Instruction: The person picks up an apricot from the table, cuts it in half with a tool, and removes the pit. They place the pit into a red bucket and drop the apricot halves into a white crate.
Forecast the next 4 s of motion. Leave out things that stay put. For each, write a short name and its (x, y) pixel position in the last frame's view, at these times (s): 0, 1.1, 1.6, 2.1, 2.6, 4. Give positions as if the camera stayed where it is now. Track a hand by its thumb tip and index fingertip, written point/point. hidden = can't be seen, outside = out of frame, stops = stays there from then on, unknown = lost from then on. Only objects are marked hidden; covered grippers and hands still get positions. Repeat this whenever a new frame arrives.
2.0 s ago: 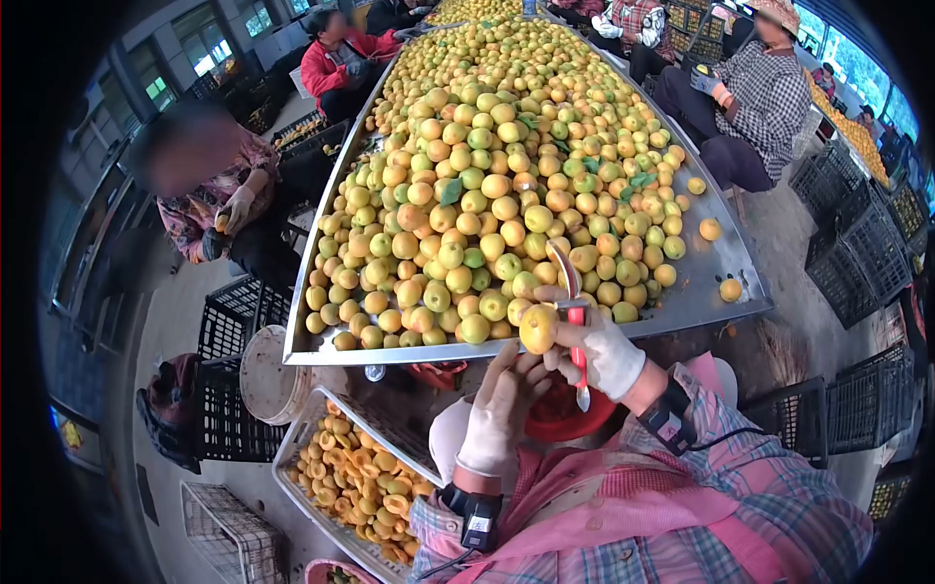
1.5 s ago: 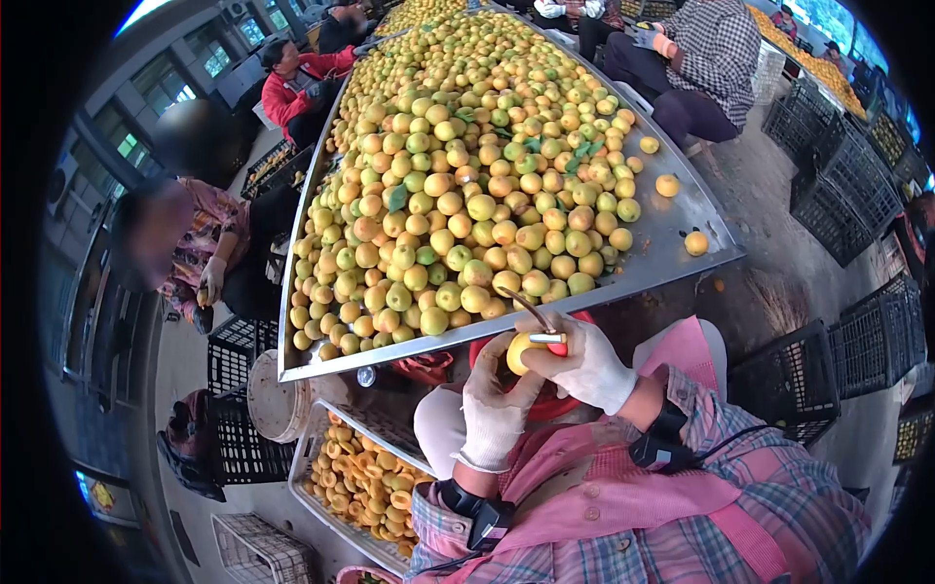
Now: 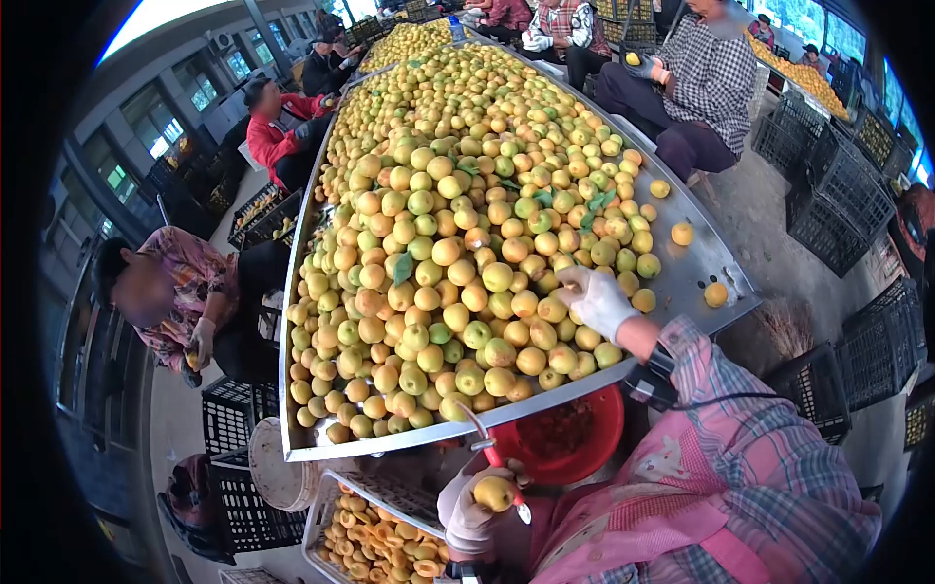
red-handled pitting knife: (492, 456) (458, 453) (459, 451) (457, 450) (461, 448) (418, 502)
yellow apricot: (494, 493) (459, 493) (461, 491) (462, 490) (466, 486) (419, 530)
left hand: (508, 507)/(513, 471) (447, 503)/(484, 477) (456, 506)/(488, 469) (449, 512)/(485, 471) (454, 503)/(487, 464) (396, 548)/(422, 504)
right hand: (554, 294)/(559, 281) (478, 261)/(484, 233) (475, 261)/(479, 232) (464, 251)/(476, 236) (471, 234)/(470, 232) (519, 424)/(516, 424)

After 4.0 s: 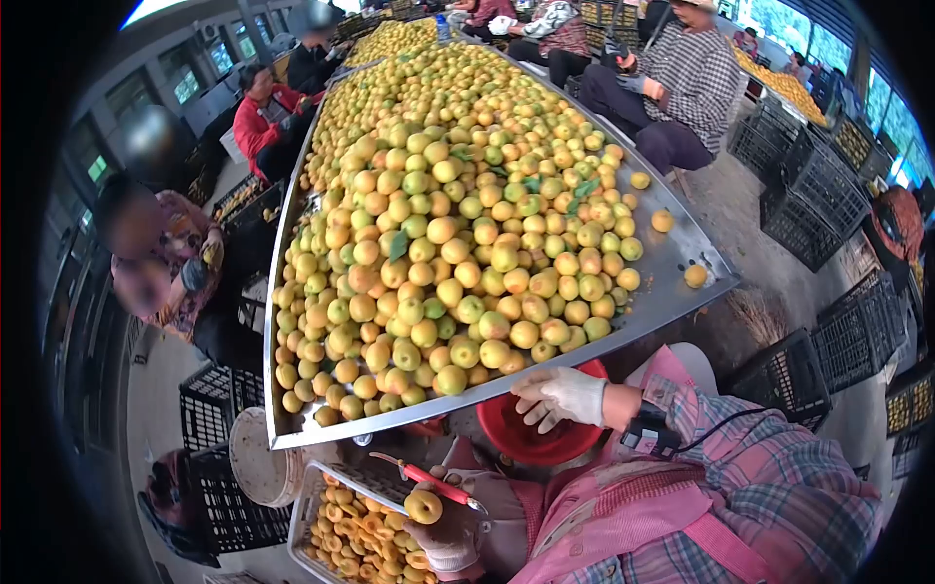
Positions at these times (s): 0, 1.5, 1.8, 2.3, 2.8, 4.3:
red-handled pitting knife: (421, 476) (448, 441) (454, 437) (457, 442) (463, 440) outside
yellow apricot: (422, 507) (446, 474) (451, 472) (453, 474) (460, 470) outside
bruised orange apricot: hidden (535, 227) (579, 250) (651, 281) (636, 287) (207, 469)
left hand: (399, 527)/(424, 479) (418, 492)/(454, 455) (425, 490)/(460, 452) (425, 486)/(457, 444) (434, 488)/(462, 444) outside
right hand: (519, 391)/(514, 394) (546, 224)/(529, 220) (593, 246)/(578, 248) (666, 275)/(647, 274) (652, 290)/(631, 281) (205, 489)/(196, 464)

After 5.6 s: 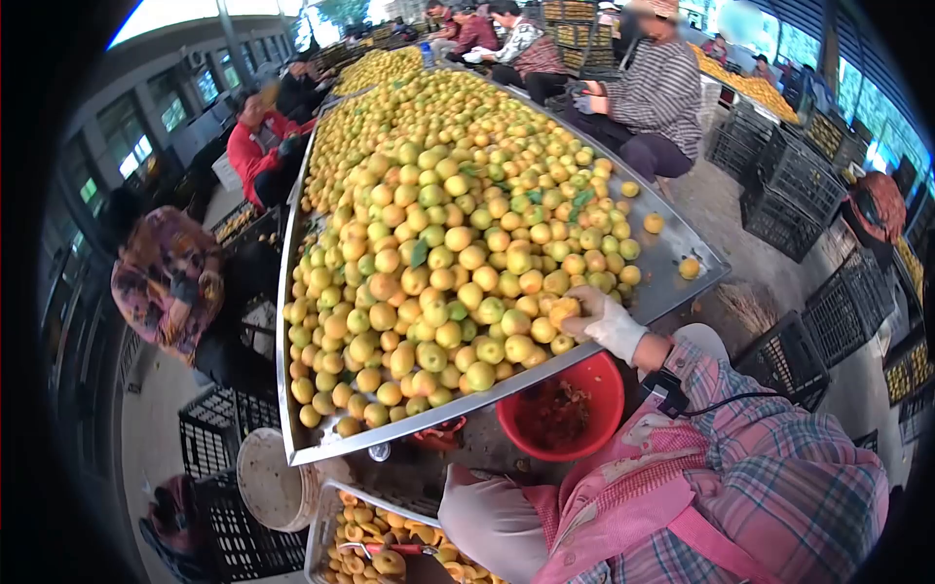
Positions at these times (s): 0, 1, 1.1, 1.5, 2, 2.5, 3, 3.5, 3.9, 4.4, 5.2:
red-handled pitting knife: (394, 549) (627, 359) (635, 355) (675, 332) (689, 326) (677, 369) (685, 370) (692, 372) (694, 372) (695, 370) (679, 371)
yellow apricot: (389, 564) (632, 388) (640, 383) (691, 370) (654, 370) (660, 361) (666, 361) (680, 364) (683, 362) (690, 356) (679, 357)
bruised orange apricot: (564, 311) (647, 296) stops
left hand: (388, 579)/(391, 558) (628, 395)/(626, 370) (636, 392)/(634, 365) (713, 379)/(677, 358) (668, 384)/(641, 353) (668, 371)/(648, 346) (676, 371)/(656, 346) (711, 371)/(667, 346) (712, 370)/(669, 344) (715, 365)/(666, 341) (712, 361)/(669, 350)
right hand: (563, 328)/(564, 300) (826, 424)/(817, 419) (845, 405)/(841, 396) (692, 339)/(674, 332) (696, 337)/(686, 341) (681, 379)/(675, 369) (685, 382)/(684, 367) (691, 386)/(691, 368) (688, 389)/(689, 370) (690, 385)/(688, 367) (674, 382)/(673, 363)

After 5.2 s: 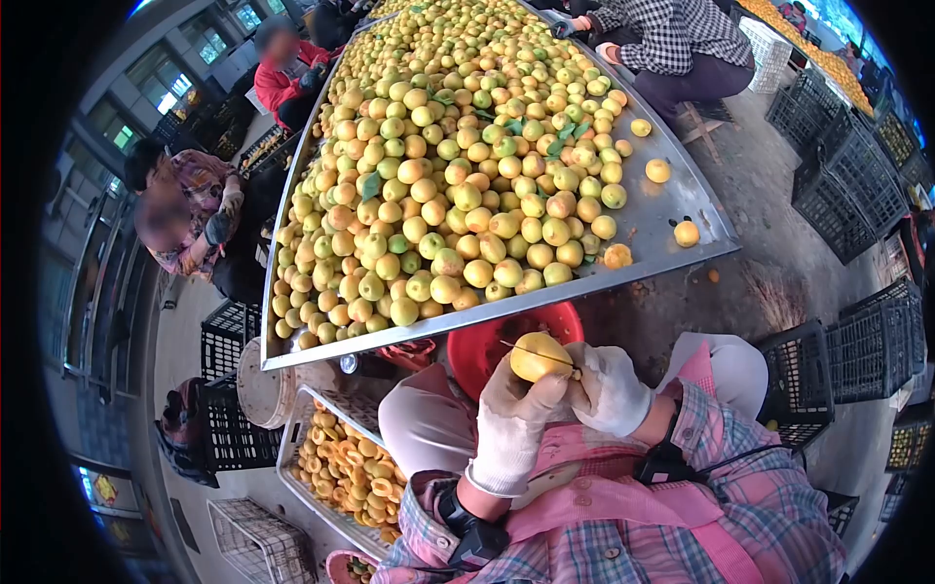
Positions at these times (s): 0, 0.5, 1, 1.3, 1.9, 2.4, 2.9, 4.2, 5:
red-handled pitting knife: (570, 369) (548, 359) (547, 359) (555, 371) (569, 396) (568, 390) (536, 365) (625, 362) (593, 344)
yellow apricot: (539, 358) (520, 350) (523, 354) (532, 360) (543, 384) (529, 380) (460, 384) (526, 397) (533, 405)
left hand: (569, 383)/(546, 342) (552, 367)/(528, 345) (545, 359)/(535, 351) (561, 364)/(544, 354) (564, 409)/(555, 376) (525, 408)/(537, 373) (444, 386)/(474, 366) (557, 405)/(550, 381) (562, 410)/(553, 392)
right hand: (561, 380)/(561, 357) (547, 373)/(550, 358) (540, 383)/(533, 317) (539, 393)/(516, 336) (542, 416)/(522, 360) (539, 412)/(518, 364) (514, 382)/(514, 325) (566, 348)/(574, 366) (538, 345)/(553, 368)

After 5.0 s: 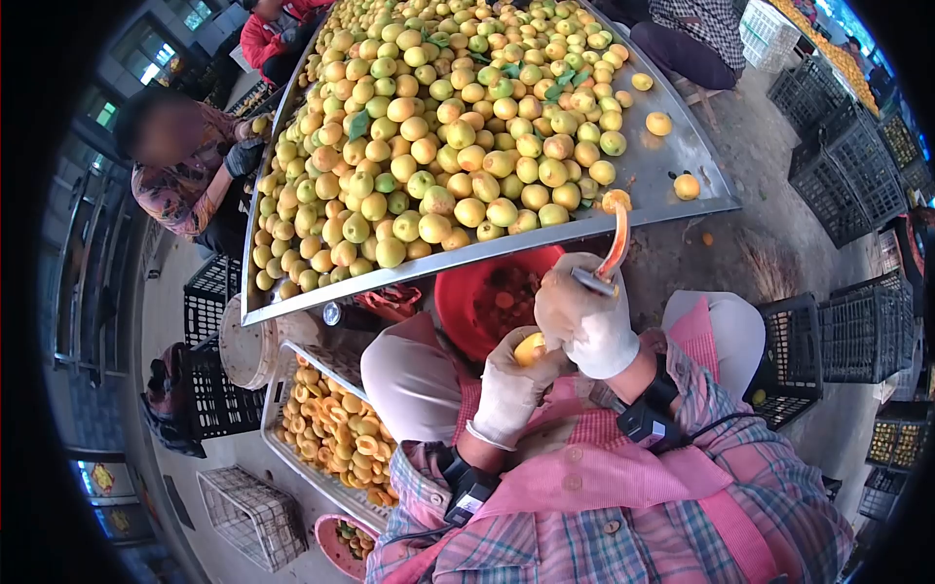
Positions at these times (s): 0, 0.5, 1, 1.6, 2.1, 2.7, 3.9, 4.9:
red-handled pitting knife: (602, 276) (601, 306) (592, 317) (587, 338) (549, 377) (633, 270) (595, 354) (554, 299)
yellow apricot: (530, 349) (534, 357) (543, 368) hidden hidden (566, 354) (550, 388) (507, 321)
left hand: (562, 354)/(551, 336) (569, 368)/(562, 345) (576, 383)/(574, 362) (573, 376)/(571, 352) (550, 378)/(546, 347) (586, 372)/(578, 340) (566, 393)/(564, 351) (479, 325)/(510, 300)
right hand: (541, 274)/(557, 302) (537, 317)/(553, 326) (536, 348)/(569, 362) (539, 358)/(552, 356) (521, 404)/(553, 395) (591, 266)/(605, 304) (534, 370)/(551, 373) (519, 299)/(512, 298)

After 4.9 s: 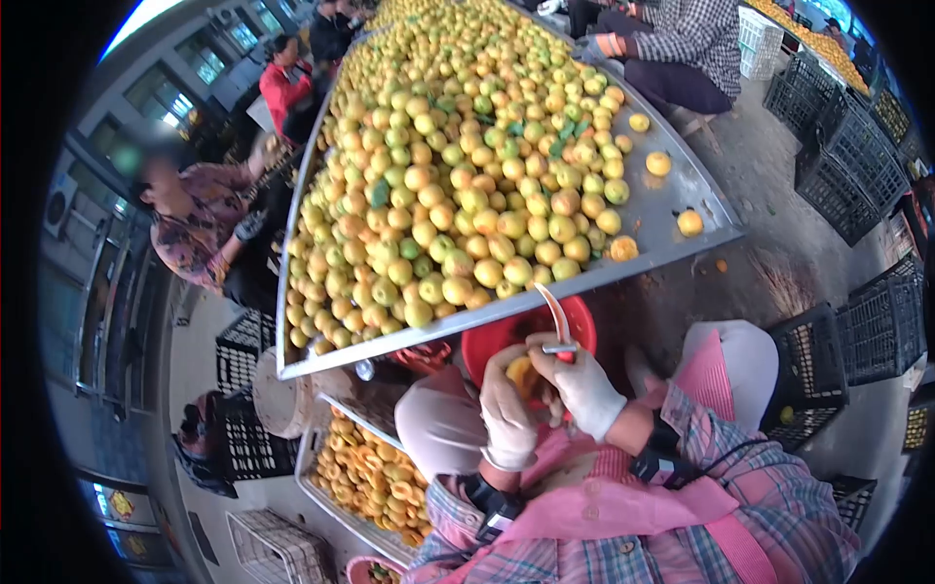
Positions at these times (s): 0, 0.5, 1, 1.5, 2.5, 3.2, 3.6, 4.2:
red-handled pitting knife: (565, 350) (555, 358) (548, 359) (553, 364) (574, 344) (589, 350) (560, 378) (602, 329)
yellow apricot: (523, 374) (526, 375) (527, 371) (521, 366) (518, 374) (532, 380) (537, 381) (544, 378)
left hand: (498, 379)/(526, 355) (512, 376)/(518, 356) (531, 373)/(518, 360) (511, 367)/(519, 363) (493, 368)/(527, 371) (496, 363)/(540, 380) (516, 371)/(551, 379) (526, 375)/(550, 364)
right hand: (533, 354)/(529, 352) (531, 364)/(520, 376) (529, 371)/(517, 373) (534, 380)/(529, 368) (545, 351)/(545, 357) (562, 371)/(556, 356) (549, 390)/(550, 371) (570, 333)/(572, 329)

